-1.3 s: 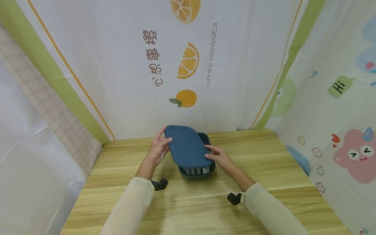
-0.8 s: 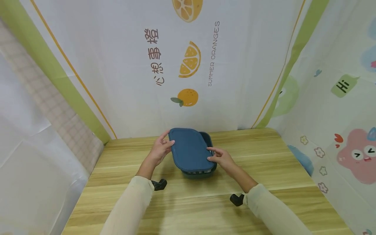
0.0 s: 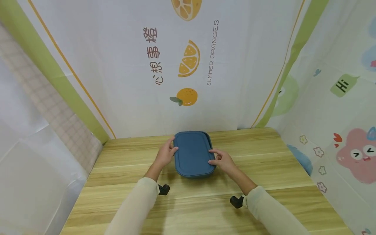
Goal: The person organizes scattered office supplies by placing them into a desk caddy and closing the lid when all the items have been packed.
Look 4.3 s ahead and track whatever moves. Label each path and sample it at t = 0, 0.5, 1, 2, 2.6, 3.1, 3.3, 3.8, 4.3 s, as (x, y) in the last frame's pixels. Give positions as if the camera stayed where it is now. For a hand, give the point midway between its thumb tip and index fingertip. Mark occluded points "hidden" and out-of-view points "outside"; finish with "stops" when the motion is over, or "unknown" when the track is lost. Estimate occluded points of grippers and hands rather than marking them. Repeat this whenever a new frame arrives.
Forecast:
left hand: (174, 142) (177, 144) (178, 149) (177, 150) (177, 149) (178, 150) (179, 150) (186, 156) (188, 158)

